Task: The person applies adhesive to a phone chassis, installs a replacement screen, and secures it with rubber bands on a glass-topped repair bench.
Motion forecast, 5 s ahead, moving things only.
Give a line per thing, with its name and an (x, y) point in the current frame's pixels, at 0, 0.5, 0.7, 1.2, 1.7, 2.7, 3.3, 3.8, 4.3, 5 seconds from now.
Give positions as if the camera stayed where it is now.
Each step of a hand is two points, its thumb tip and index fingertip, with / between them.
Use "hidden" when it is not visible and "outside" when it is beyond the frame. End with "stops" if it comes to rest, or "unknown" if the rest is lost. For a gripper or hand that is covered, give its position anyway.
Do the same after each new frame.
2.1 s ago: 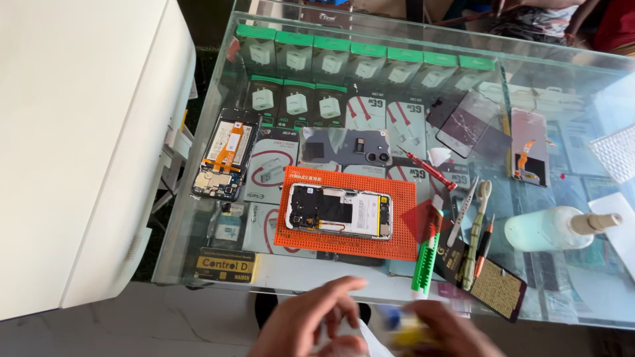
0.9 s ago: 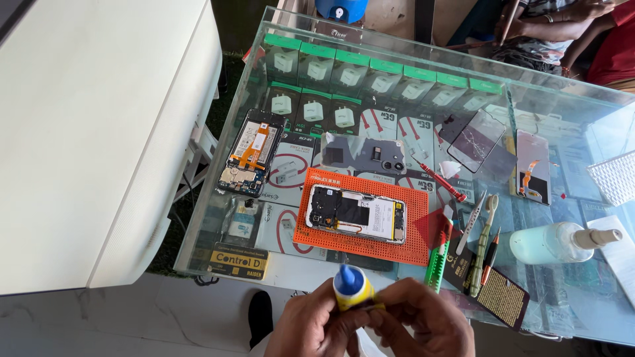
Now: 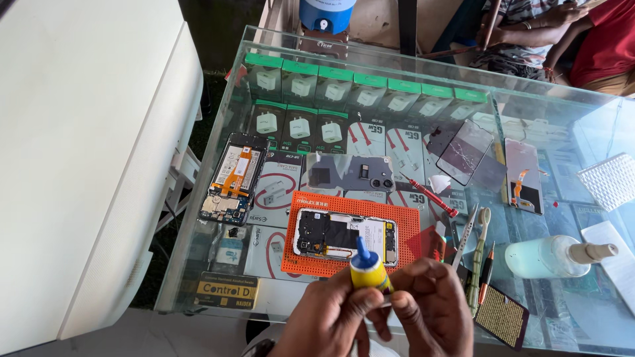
yellow glue tube: (370, 276) (386, 290) (374, 301) (393, 313) (485, 266) (455, 282) (442, 276) (409, 234) (390, 231) (385, 230)
small blue glue cap: (361, 248) (351, 284) (351, 293) (350, 314) (267, 262) (260, 250) stops
left hand: (376, 293)/(382, 293) (331, 294)/(336, 268) (343, 311)/(345, 295) (330, 291)/(331, 326) (261, 269)/(262, 251) (365, 228)/(373, 219) (384, 279)/(371, 226) (337, 227)/(355, 212) (337, 232)/(355, 217) (339, 233)/(358, 216)
right hand: (402, 292)/(408, 270) (403, 293)/(389, 276) (396, 311)/(387, 290) (409, 325)/(413, 312) (503, 288)/(504, 264) (466, 296)/(470, 276) (456, 291)/(458, 272) (417, 248)/(423, 228) (393, 240)/(401, 221) (388, 236)/(393, 221)

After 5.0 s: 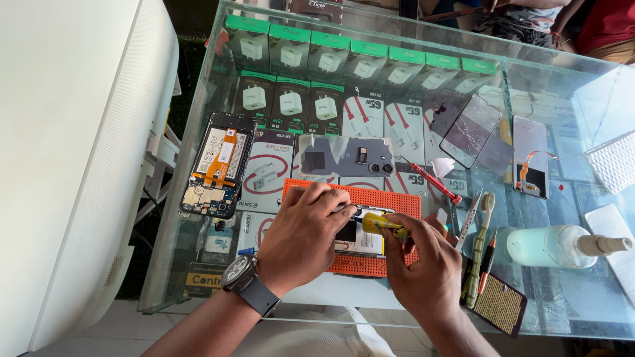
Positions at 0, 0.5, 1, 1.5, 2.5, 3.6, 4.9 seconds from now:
yellow glue tube: (382, 225) (402, 229) (432, 235) (447, 237) (436, 239) (414, 234) (324, 209)
left hand: (333, 228)/(353, 210) (333, 227)/(352, 212) (338, 232)/(346, 215) (322, 217)/(349, 207) (342, 232)/(354, 216) (285, 216)/(301, 190) (241, 259)/(250, 244)
right hand: (385, 231)/(391, 215) (408, 235)/(413, 220) (442, 241)/(440, 225) (461, 242)/(455, 226) (451, 244)/(444, 227) (423, 241)/(421, 223) (331, 207)/(327, 197)

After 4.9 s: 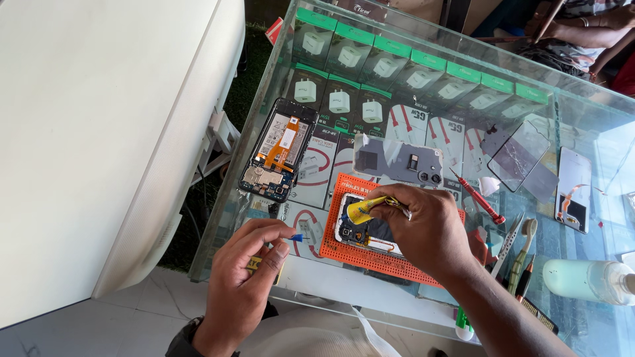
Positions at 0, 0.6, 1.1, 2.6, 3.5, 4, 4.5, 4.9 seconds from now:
yellow glue tube: (368, 209) (368, 210) (371, 209) (377, 187) (392, 193) (405, 196) (419, 201) (428, 202)
left hand: (286, 246)/(293, 233) (283, 244)/(290, 231) (279, 239)/(285, 229) (280, 241)/(287, 230) (278, 240)/(284, 233) (276, 239)/(283, 233) stops
right hand: (376, 208)/(372, 198) (374, 207)/(371, 196) (378, 207)/(376, 195) (382, 186)/(380, 174) (398, 192)/(396, 181) (411, 194)/(410, 186) (423, 199)/(423, 188) (435, 204)/(434, 193)

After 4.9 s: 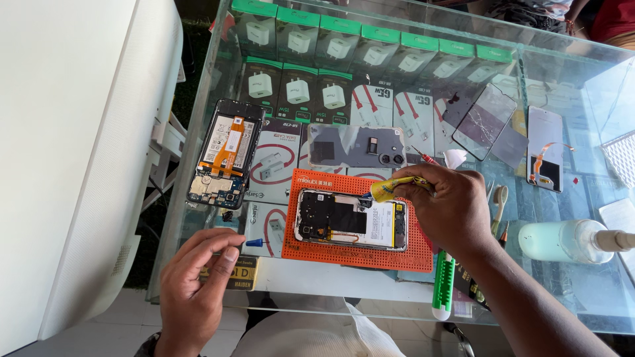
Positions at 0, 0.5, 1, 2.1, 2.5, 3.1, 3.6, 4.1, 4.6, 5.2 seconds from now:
yellow glue tube: (393, 187) (405, 190) (414, 191) (434, 194) (439, 201) (439, 218) (440, 237) (441, 248) (436, 249) (417, 250)
right hand: (399, 188)/(398, 177) (408, 189)/(411, 177) (420, 188)/(419, 177) (441, 193)/(441, 181) (446, 199)/(445, 186) (447, 218)/(446, 204) (451, 237)/(449, 221) (449, 249)/(450, 236) (442, 249)/(443, 235) (426, 252)/(425, 237)

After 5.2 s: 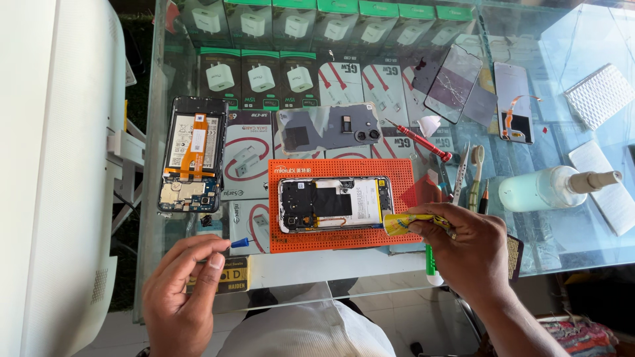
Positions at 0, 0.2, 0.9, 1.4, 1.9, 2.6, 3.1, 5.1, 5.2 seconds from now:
yellow glue tube: (408, 224) (402, 224) (380, 224) (364, 225) (347, 223) (327, 224) (317, 220) hidden (548, 175)
left hand: (216, 254)/(224, 244) (216, 254)/(225, 244) (217, 254)/(227, 244) (217, 254)/(226, 244) (216, 255)/(225, 245) (217, 259)/(225, 245) (221, 258)/(227, 245) (152, 290)/(222, 250) (151, 293)/(225, 260)
right hand: (417, 224)/(414, 210) (411, 224)/(408, 211) (389, 225)/(385, 210) (373, 225)/(368, 211) (356, 222)/(351, 208) (336, 222)/(331, 209) (327, 218)/(320, 206) unknown

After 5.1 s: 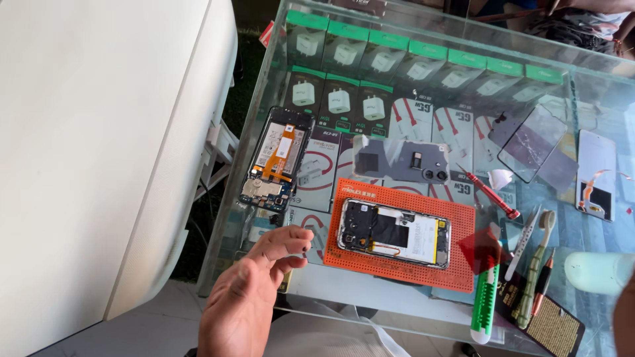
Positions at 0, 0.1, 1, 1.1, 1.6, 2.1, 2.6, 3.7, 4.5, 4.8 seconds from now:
yellow glue tube: hidden (623, 251) (515, 239) (510, 237) (477, 239) (426, 224) (442, 228) (493, 215) (500, 215) (502, 219)
left hand: (245, 262)/(298, 244) (246, 264)/(301, 253) (311, 257)/(308, 252) (314, 256)/(309, 255) (345, 262)/(339, 248) (370, 229)/(395, 205) (370, 225)/(395, 211) (384, 234)/(380, 233) (381, 210)/(398, 210) (348, 221)/(366, 205)

